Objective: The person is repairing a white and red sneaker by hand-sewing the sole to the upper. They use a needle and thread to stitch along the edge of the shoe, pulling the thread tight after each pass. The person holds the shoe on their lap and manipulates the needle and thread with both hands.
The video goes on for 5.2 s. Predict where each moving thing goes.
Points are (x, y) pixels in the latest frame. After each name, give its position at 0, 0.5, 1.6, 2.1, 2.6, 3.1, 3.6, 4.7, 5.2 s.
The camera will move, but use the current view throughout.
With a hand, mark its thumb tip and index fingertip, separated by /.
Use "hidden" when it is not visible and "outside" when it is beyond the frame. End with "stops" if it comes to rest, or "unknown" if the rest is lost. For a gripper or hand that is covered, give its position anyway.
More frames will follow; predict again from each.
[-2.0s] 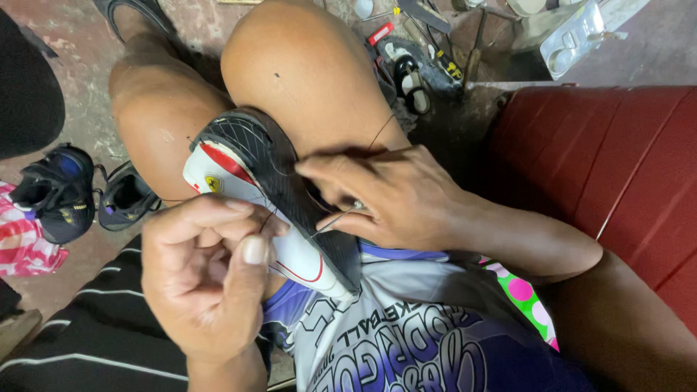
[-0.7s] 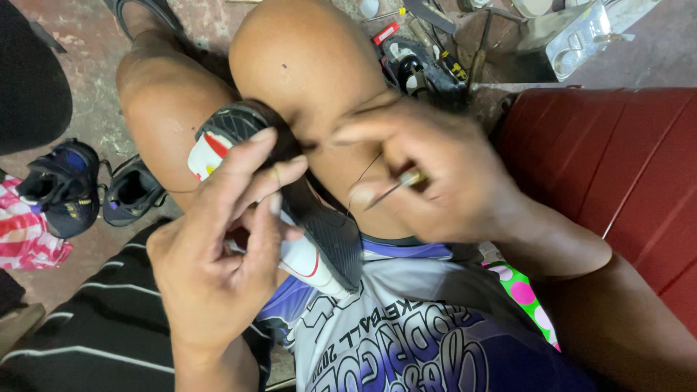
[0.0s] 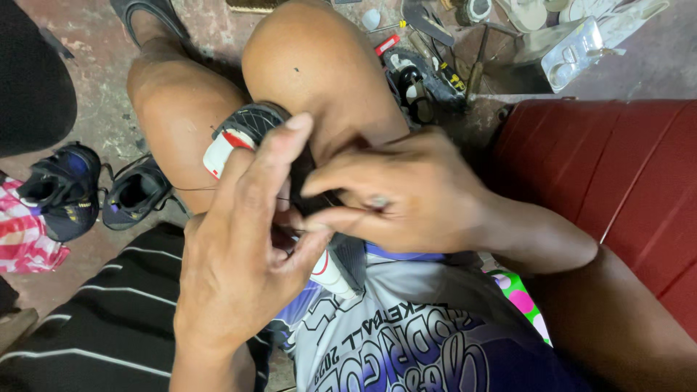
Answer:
white and red sneaker: (296, 201) (283, 198) (284, 208) (279, 207) (284, 205) (284, 205) (284, 206) (287, 202) (280, 209)
wooden-handled stitching awl: (376, 203) hidden (347, 184) (345, 184) (342, 183) (396, 183) (353, 188) (354, 170) (445, 87)
black sewing thread: (292, 212) (340, 136) (369, 107) (208, 196) (379, 107) (350, 150) (383, 120) (379, 95) (358, 128)
left hand: (338, 215)/(290, 116) (338, 220)/(246, 110) (244, 214)/(219, 246) (200, 215)/(182, 226) (285, 214)/(267, 209) (276, 207)/(241, 235) (270, 221)/(248, 225) (248, 251)/(266, 187) (236, 215)/(251, 166)
right hand: (320, 211)/(317, 189) (525, 44)/(520, 22) (298, 234)/(300, 148) (299, 235)/(302, 149) (300, 236)/(301, 147) (355, 241)/(353, 104) (324, 240)/(339, 188) (335, 177)/(333, 190) (446, 89)/(433, 84)

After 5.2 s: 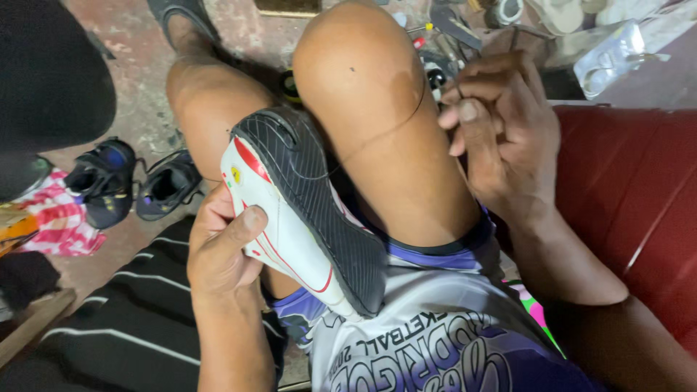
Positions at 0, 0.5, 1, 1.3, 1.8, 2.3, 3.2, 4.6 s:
wooden-handled stitching awl: (463, 98) (377, 207) (354, 192) (351, 187) (329, 184) (368, 178) (384, 168) (344, 191)
black sewing thread: (376, 136) (382, 113) (382, 113) (382, 113) (382, 113) (193, 198) (229, 240) (383, 117)
left hand: (254, 217)/(269, 169) (265, 224)/(276, 182) (295, 217)/(288, 181) (310, 216)/(300, 190) (310, 215)/(297, 191) (262, 221)/(264, 217) (186, 227)/(210, 231) (288, 207)/(293, 213)
right hand: (463, 99)/(451, 95) (348, 204)/(324, 191) (366, 193)/(334, 179) (367, 193)/(336, 178) (339, 187)/(329, 176) (344, 192)/(335, 182) (360, 180)/(351, 175) (340, 211)/(359, 180)

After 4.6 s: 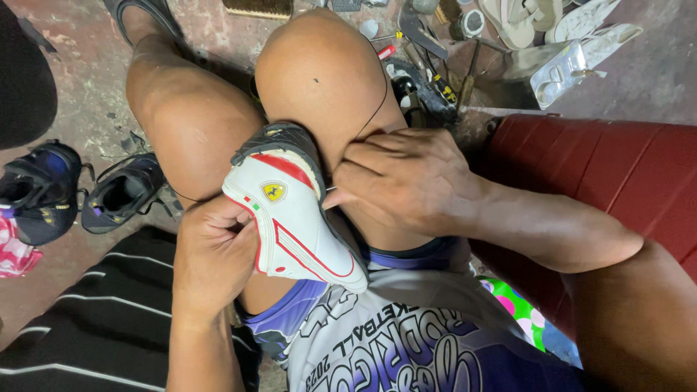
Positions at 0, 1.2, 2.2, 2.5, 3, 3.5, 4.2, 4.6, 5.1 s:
white and red sneaker: (290, 211) (278, 171) (317, 185) (310, 192) (299, 209) (295, 206) (293, 204) (298, 206) (286, 201)
wooden-handled stitching awl: (333, 189) (360, 205) hidden hidden (390, 179) (362, 187) (398, 183) (369, 179) (338, 245)
black sewing thread: (372, 114) (359, 119) (353, 151) (364, 139) (345, 174) (220, 215) (368, 142) (396, 135) (377, 135)
left hand: (272, 207)/(278, 214) (335, 198)/(335, 190) (364, 216)/(309, 123) (364, 213)/(306, 113) (210, 204)/(192, 183) (168, 221)/(163, 263) (268, 204)/(245, 220) (259, 204)/(248, 246) (304, 234)/(281, 203)
right hand: (330, 209)/(348, 177) (365, 223)/(385, 186) (394, 138)/(388, 130) (485, 78)/(492, 77) (369, 208)/(345, 149) (307, 231)/(307, 142) (364, 241)/(359, 106) (327, 241)/(340, 157) (308, 243)/(336, 230)

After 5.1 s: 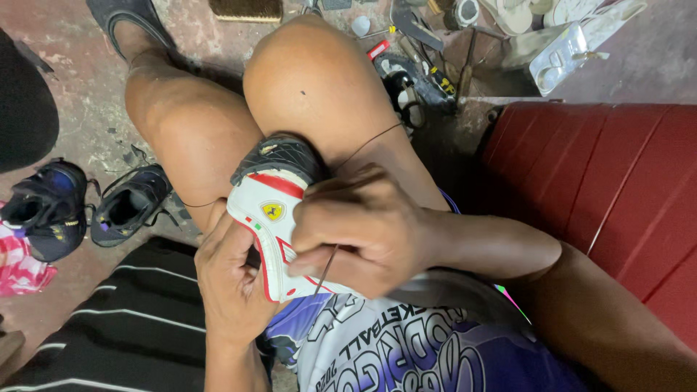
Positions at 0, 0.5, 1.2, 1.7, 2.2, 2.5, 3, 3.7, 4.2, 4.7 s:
white and red sneaker: (278, 218) (267, 217) (293, 219) (295, 216) (293, 214) (289, 211) (288, 216) (301, 225) stops
wooden-handled stitching awl: (330, 261) (326, 237) (380, 205) (349, 201) (352, 190) (312, 188) (330, 186) (374, 174) (364, 186) (334, 196)
black sewing thread: (370, 142) (360, 132) (198, 208) (198, 208) (198, 208) (198, 208) (198, 208) (230, 213) hidden hidden
left hand: (299, 246)/(275, 215) (289, 240)/(273, 202) (257, 225)/(265, 187) (263, 226)/(267, 190) (287, 220)/(276, 182) (292, 220)/(286, 188) (283, 225)/(282, 197) (256, 241)/(240, 227) (244, 218)/(265, 204) (273, 208)/(282, 209)
right hand: (300, 260)/(327, 246) (302, 250)/(304, 235) (351, 203)/(329, 190) (344, 202)/(321, 190) (350, 190)/(319, 180) (346, 193)/(316, 179) (307, 193)/(306, 184) (343, 185)/(338, 179) (345, 192)/(332, 189) (349, 197)/(332, 190)

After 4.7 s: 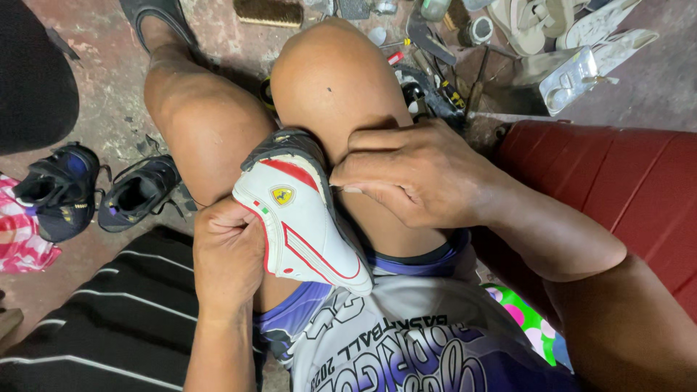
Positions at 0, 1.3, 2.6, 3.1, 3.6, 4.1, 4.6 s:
white and red sneaker: (303, 216) (300, 212) (284, 168) (306, 186) (309, 202) (299, 210) (288, 208)
wooden-handled stitching awl: (343, 187) (421, 135) (446, 186) (426, 181) (407, 177) (362, 181) (357, 182)
black sewing thread: hidden (372, 161) (376, 191) (378, 132) (369, 173) (247, 214) (393, 119)
left hand: (280, 199)/(289, 200) (257, 200)/(265, 182) (359, 208)/(350, 130) (366, 210)/(309, 122) (239, 208)/(226, 172) (225, 213)/(216, 248) (243, 224)/(222, 245)
right hand: (357, 189)/(341, 181) (388, 153)/(436, 147) (389, 200)/(390, 184) (503, 32)/(520, 24) (387, 190)/(367, 144) (310, 225)/(309, 143) (306, 223)/(307, 142)

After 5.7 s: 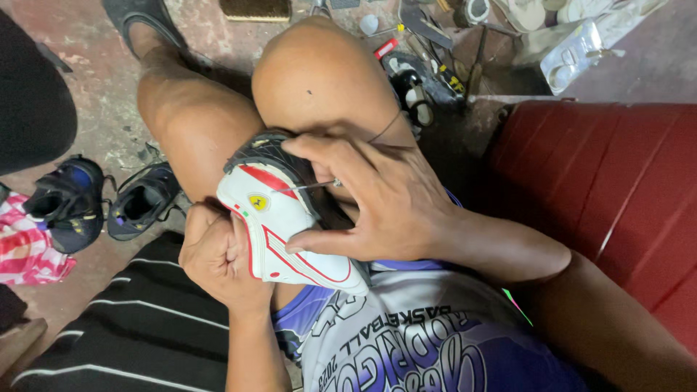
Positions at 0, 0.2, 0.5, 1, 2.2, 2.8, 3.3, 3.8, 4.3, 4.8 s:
white and red sneaker: (285, 218) (284, 220) (294, 222) (273, 217) (283, 236) (286, 228) (288, 222) (278, 220) (288, 226) (297, 230)
wooden-handled stitching awl: (335, 183) (339, 184) (359, 186) (305, 260) (314, 228) (311, 212) (309, 193) (312, 187) (370, 171) (375, 171)
black sewing thread: (387, 127) (382, 131) (388, 125) (356, 139) (366, 148) (366, 148) (366, 148) (366, 148) (183, 251) (205, 295)
left hand: (253, 210)/(240, 249) (237, 214)/(228, 263) (251, 227)/(237, 250) (273, 241)/(264, 236) (223, 241)/(247, 197) (265, 235)/(269, 204) (293, 225)/(289, 196) (285, 224)/(282, 193) (106, 264)/(80, 259) (169, 276)/(190, 277)
right hand: (300, 255)/(300, 146) (303, 256)/(314, 157) (340, 213)/(349, 186) (274, 254)/(295, 235) (331, 225)/(302, 214) (343, 216)/(309, 202) (351, 193)/(312, 182) (294, 190)/(297, 182) (343, 182)/(341, 177) (346, 182)/(344, 177)

